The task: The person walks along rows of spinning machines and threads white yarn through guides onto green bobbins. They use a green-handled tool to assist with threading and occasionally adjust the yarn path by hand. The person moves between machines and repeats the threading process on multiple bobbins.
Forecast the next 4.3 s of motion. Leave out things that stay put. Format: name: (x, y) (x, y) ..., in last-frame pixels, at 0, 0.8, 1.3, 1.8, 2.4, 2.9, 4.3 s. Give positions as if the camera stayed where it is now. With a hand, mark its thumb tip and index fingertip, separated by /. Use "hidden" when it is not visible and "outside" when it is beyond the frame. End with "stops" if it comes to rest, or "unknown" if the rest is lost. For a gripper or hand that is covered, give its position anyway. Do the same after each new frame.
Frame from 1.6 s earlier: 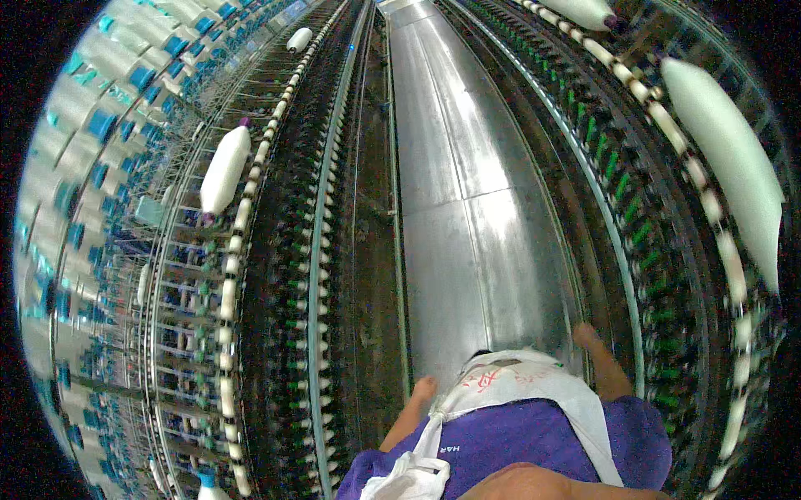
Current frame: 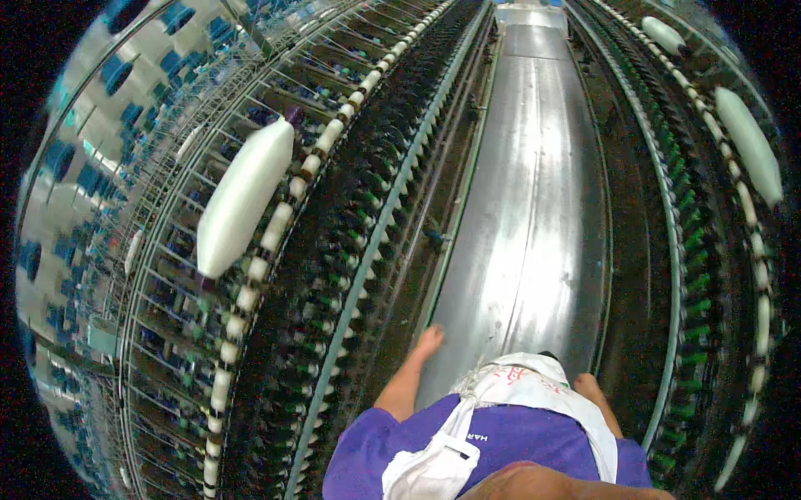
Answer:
left hand: (441, 338)/(439, 335) (320, 81)/(317, 81) (306, 90)/(302, 92) (335, 92)/(331, 87) (329, 110)/(325, 107) stops
right hand: (576, 387)/(577, 386) (540, 168)/(539, 169) (520, 167)/(519, 168) (468, 129)/(460, 131) (343, 99)/(332, 87) (342, 102)/(326, 88) (340, 109)/(326, 101)

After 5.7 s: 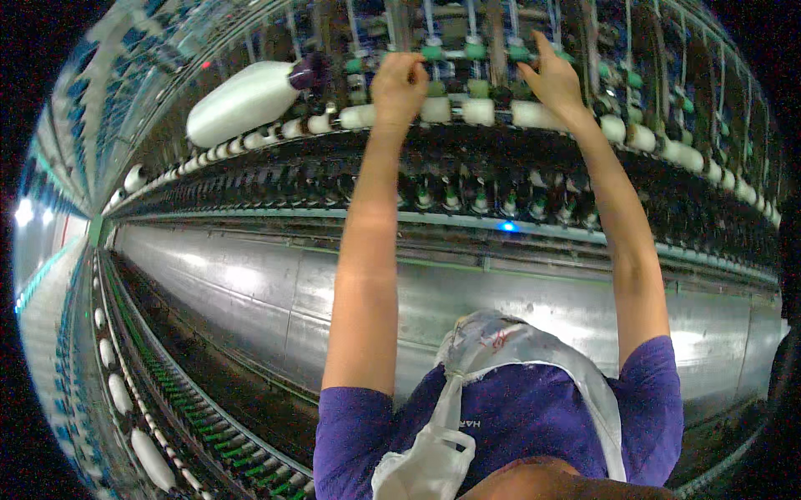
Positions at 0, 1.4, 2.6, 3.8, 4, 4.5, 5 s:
left hand: (420, 65)/(422, 59) (409, 60)/(407, 52) (399, 64)/(398, 56) stops
right hand: (523, 65)/(535, 34) (555, 348)/(556, 343) (548, 345)/(547, 345) (555, 339)/(555, 338) (558, 337)/(558, 336) (555, 344)/(556, 342) (555, 348)/(556, 345)

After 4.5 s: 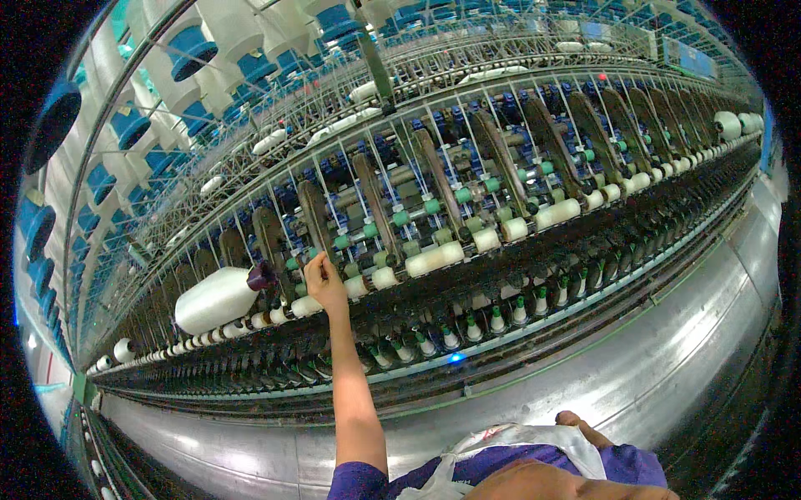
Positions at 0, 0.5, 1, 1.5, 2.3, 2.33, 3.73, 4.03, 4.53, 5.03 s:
green bobbin with white yarn: (451, 337) (451, 337) (451, 337) (445, 332) (456, 390) (456, 392) (479, 394) (486, 403) (463, 402) (448, 401)
left hand: (326, 259)/(323, 254) (325, 259)/(322, 254) (431, 349)/(429, 345) (450, 321)/(433, 316) (423, 337)/(439, 340) (422, 339)/(441, 343) (473, 363)/(483, 361) (478, 423)/(482, 396) (452, 409)/(468, 376) (453, 406)/(460, 376)
right hand: (556, 424)/(556, 423) (558, 427)/(558, 425) (564, 433)/(564, 428) (572, 443)/(572, 438) (539, 410)/(538, 405) (531, 404)/(529, 400) (486, 394)/(476, 390) (490, 404)/(487, 394) (478, 412)/(475, 394) (468, 393)/(474, 400)

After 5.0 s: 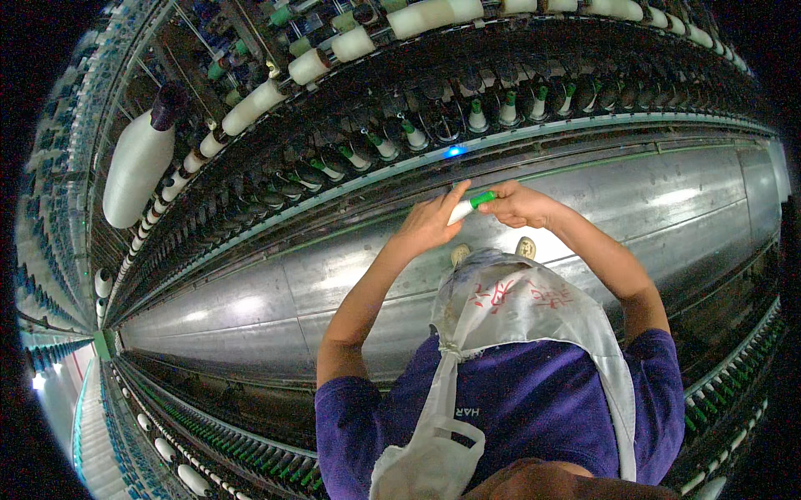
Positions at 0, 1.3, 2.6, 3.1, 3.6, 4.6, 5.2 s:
green bobbin with white yarn: (453, 215) (336, 249) (428, 131) (452, 127) (461, 127) stops
white segmented clearer roller: (434, 15) (434, 15) (434, 15) (434, 15) (434, 15) (421, 148) (447, 111)
left hand: (458, 220)/(466, 180) (303, 229)/(309, 232) (415, 121)/(405, 103) (452, 121)/(440, 110) (455, 134)/(444, 108) (421, 159)/(425, 126) (442, 115)/(453, 89)
right hand: (480, 206)/(487, 214) (442, 153)/(440, 125) (449, 104)/(441, 110) (457, 45)/(448, 56) (478, 110)/(479, 111) outside/(428, 1) (420, 0)/(445, 9)

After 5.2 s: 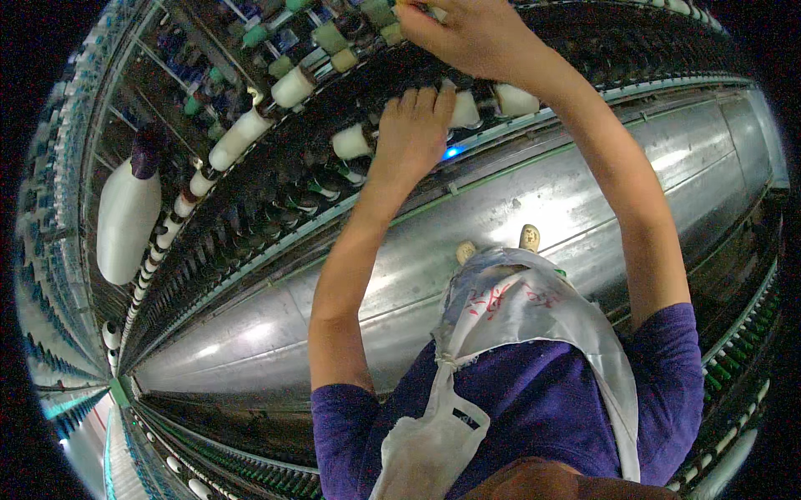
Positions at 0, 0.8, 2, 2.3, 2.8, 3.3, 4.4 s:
white segmented clearer roller: (438, 115) outside hidden hidden hidden hidden hidden
left hand: (435, 121)/(444, 93) (592, 167)/(599, 147) unknown
right hand: (406, 5)/(434, 12) (632, 283)/(629, 273) (690, 278)/(688, 281) (751, 225)/(750, 226) (738, 237)/(737, 239) (760, 214)/(759, 216) unknown

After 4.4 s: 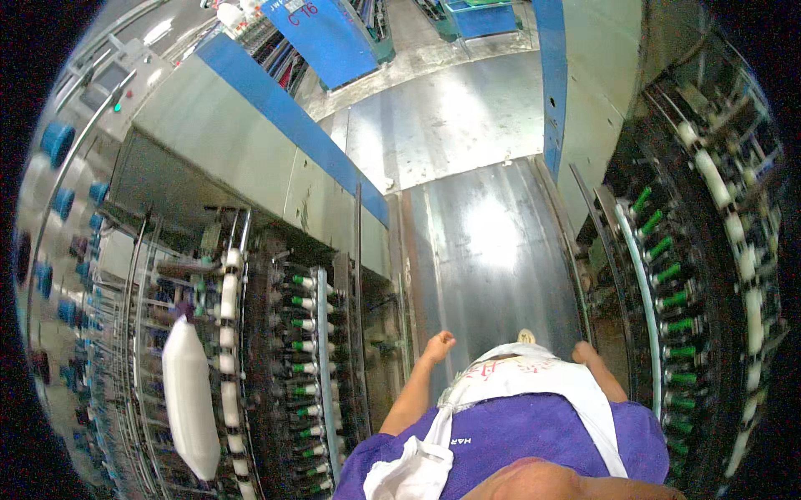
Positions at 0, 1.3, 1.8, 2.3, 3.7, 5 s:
left hand: (453, 341)/(449, 337) (391, 193)/(389, 197) (376, 161)/(377, 166) (322, 140)/(322, 144) (253, 178)/(255, 181) (256, 229)/(258, 232)
right hand: (574, 354)/(576, 354) (476, 146)/(478, 148) (435, 113)/(437, 115) (387, 102)/(389, 104) (269, 145)/(270, 146) (239, 230)/(240, 231)

